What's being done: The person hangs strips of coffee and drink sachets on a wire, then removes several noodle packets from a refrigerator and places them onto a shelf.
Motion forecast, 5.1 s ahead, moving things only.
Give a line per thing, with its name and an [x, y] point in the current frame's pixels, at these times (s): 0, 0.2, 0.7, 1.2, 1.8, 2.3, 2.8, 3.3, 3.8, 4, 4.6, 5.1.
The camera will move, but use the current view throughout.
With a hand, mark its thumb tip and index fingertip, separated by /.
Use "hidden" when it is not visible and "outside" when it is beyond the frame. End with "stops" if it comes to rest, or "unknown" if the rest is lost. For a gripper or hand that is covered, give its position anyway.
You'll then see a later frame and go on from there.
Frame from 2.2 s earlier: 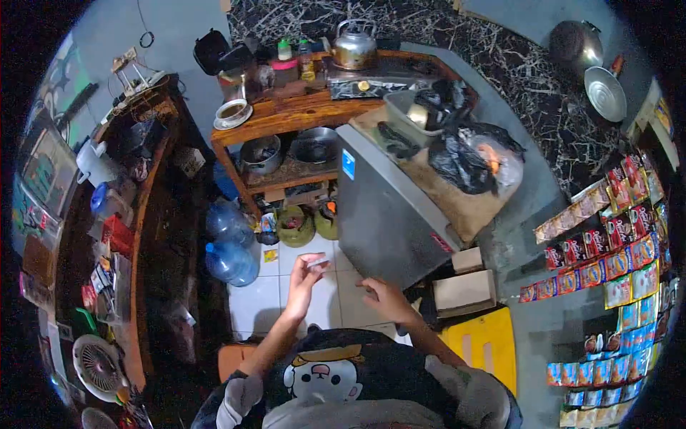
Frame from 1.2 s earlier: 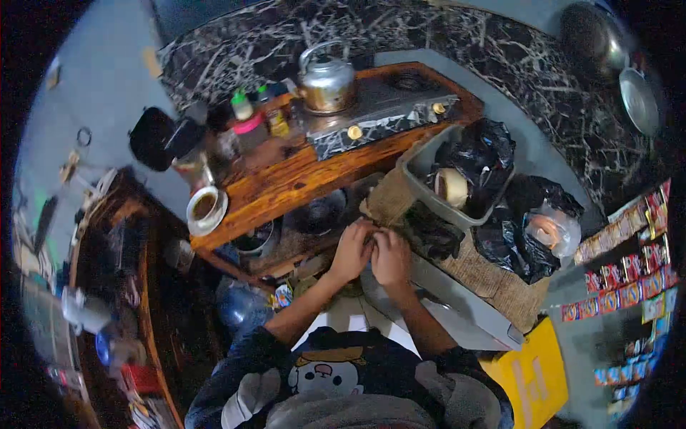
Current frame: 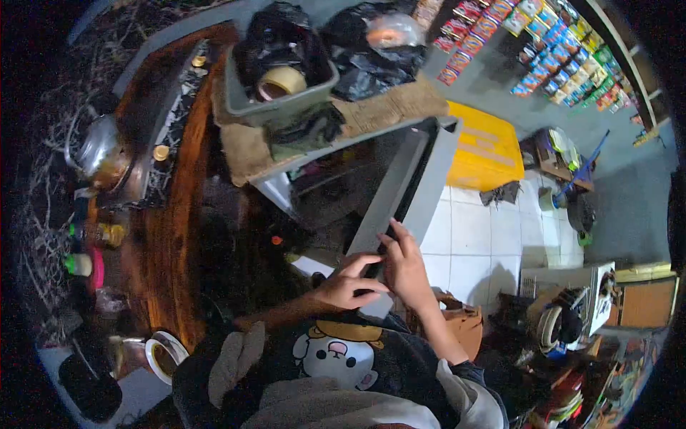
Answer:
gray refrigerator door: [404, 204] [429, 214] [463, 214] [475, 196] [475, 196] [475, 196] [475, 196] [463, 195] [462, 208] [453, 209] [431, 183] [376, 176]
white and red noodle packet: hidden hidden hidden hidden hidden hidden [338, 213] [375, 201] [364, 208] [386, 215] [362, 205] [290, 188]
yellow noodle packet: hidden hidden hidden hidden hidden hidden [379, 198] [526, 193] [526, 216] [502, 227] [404, 229] [399, 242]
left hand: [375, 295]/[383, 288] [418, 311]/[430, 300] [381, 252]/[386, 245] [322, 210]/[316, 203] [301, 156]/[297, 154] [298, 156]/[294, 151] [326, 227]/[322, 225] [353, 177]/[368, 175] [360, 191]/[383, 199] [379, 193]/[401, 201] [337, 215]/[354, 205] [278, 215]/[276, 182]
right hand: [389, 258]/[385, 237] [444, 277]/[445, 255] [506, 242]/[514, 238] [430, 214]/[436, 207] [335, 151]/[335, 149] [338, 139]/[339, 138] [404, 195]/[403, 197] [550, 192]/[548, 191] [544, 212]/[537, 204] [527, 219]/[516, 214] [448, 229]/[443, 228] [413, 225]/[389, 224]

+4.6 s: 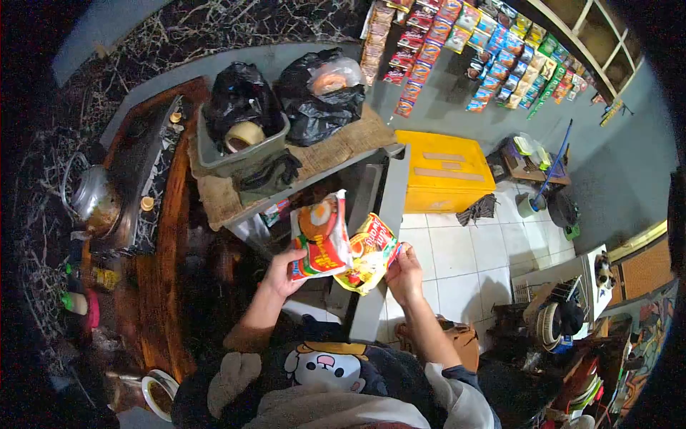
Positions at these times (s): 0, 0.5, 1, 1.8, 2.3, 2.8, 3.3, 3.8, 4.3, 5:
gray refrigerator door: [388, 209] [340, 211] [258, 246] stops
white and red noodle packet: [319, 236] [255, 226] [388, 193] [480, 121] outside outside outside outside stops
yellow noodle packet: [368, 255] [366, 268] [431, 245] [510, 132] outside outside outside outside stops
left hand: [298, 247]/[314, 237] [247, 250]/[244, 223] [377, 213]/[372, 187] [466, 94]/[481, 96] outside outside outside outside unknown
right hand: [404, 246]/[399, 246] [372, 249]/[349, 250] [450, 252]/[436, 240] [533, 136]/[537, 125] outside outside outside outside unknown

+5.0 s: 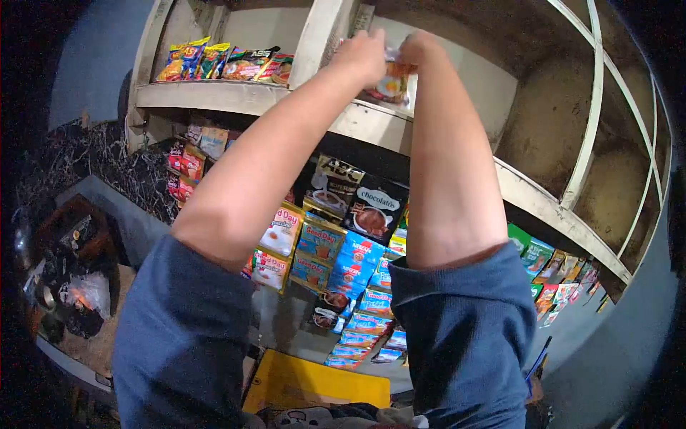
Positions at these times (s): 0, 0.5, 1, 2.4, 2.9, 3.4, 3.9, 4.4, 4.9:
gray refrigerator door: [75, 367] [75, 367] [75, 367] [75, 367] [75, 367] [75, 367] [110, 383] [94, 383] [105, 421]
left hand: [373, 62]/[377, 41] [364, 98]/[364, 93] [308, 292]/[307, 285] outside unknown
right hand: [402, 57]/[405, 55] [394, 82]/[391, 78] [352, 313]/[349, 292] outside unknown

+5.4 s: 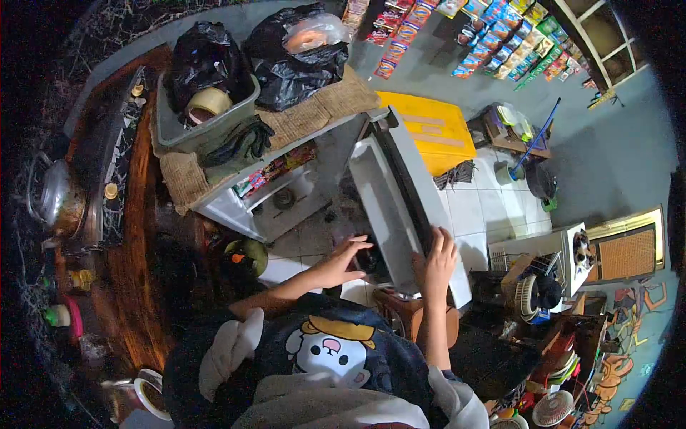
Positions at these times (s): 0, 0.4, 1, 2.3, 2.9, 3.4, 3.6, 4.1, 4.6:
gray refrigerator door: [402, 209] [423, 193] [422, 182] [422, 182] [416, 192] [408, 199] [403, 197] [376, 193] [336, 182]
white and red noodle packet: hidden hidden hidden [269, 212] [337, 196] [362, 206] [364, 205] [315, 205] [226, 233]
yellow noodle packet: hidden hidden hidden [316, 193] [481, 189] [467, 217] [453, 237] [376, 258] [321, 250]
left hand: [361, 275]/[369, 245] [325, 260]/[324, 238] [275, 192]/[272, 193] [259, 236]/[264, 229] [298, 203]/[320, 194] [321, 206]/[348, 199] [325, 207]/[350, 199] [284, 215]/[312, 199] [207, 236]/[236, 224]
right hand: [420, 254]/[438, 227] [449, 212]/[473, 198] [322, 213]/[322, 204] [327, 197]/[328, 192] [503, 178]/[504, 182] [492, 203]/[491, 208] [476, 226]/[478, 226] [411, 259]/[415, 251] [361, 250]/[366, 242]

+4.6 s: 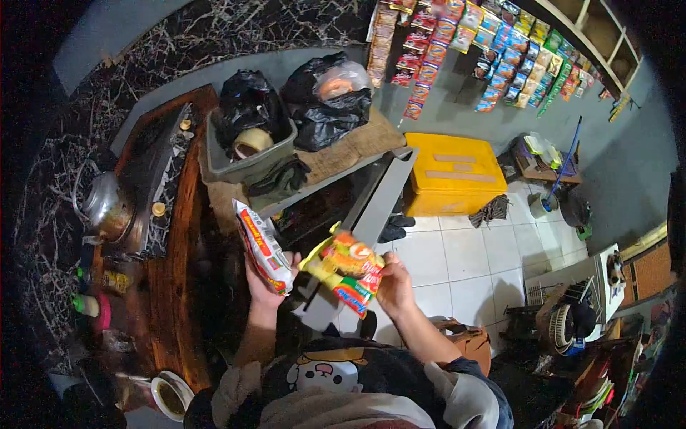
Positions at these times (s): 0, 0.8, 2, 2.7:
gray refrigerator door: [367, 217] [324, 222] stops
white and red noodle packet: [264, 248] [406, 249] [503, 128] outside
yellow noodle packet: [346, 269] [437, 282] [533, 128] outside
left hand: [247, 249]/[273, 241] [382, 239]/[404, 234] [492, 115]/[498, 113] outside
right hand: [382, 271]/[387, 264] [445, 269]/[440, 259] [540, 139]/[541, 134] outside

